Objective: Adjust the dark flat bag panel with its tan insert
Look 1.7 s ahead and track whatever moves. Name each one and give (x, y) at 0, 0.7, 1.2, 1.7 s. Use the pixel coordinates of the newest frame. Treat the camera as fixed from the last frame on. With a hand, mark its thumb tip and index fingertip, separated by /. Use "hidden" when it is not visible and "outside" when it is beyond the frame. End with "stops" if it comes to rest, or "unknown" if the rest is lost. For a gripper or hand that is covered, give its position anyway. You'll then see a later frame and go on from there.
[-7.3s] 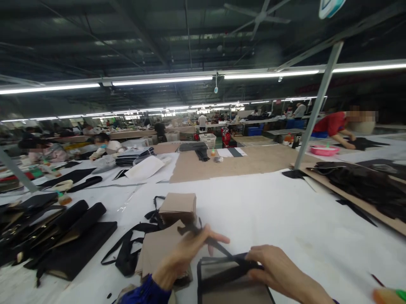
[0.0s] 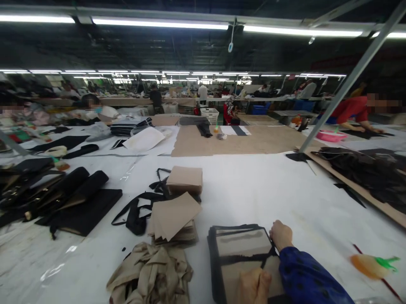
black fabric strip: (268, 255) (269, 260) (273, 252) (351, 256)
right hand: (267, 218)/(265, 221) (263, 213)/(261, 217) (281, 216)/(285, 232) (279, 245)/(276, 252)

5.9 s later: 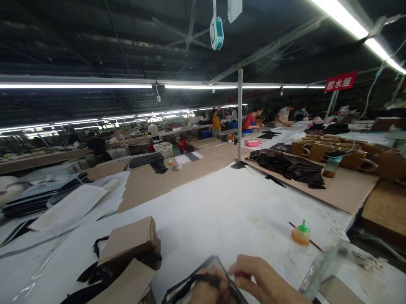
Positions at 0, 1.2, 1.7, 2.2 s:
right hand: (240, 288)/(235, 297) (231, 275)/(226, 276) (229, 271)/(224, 273) (230, 267)/(225, 263)

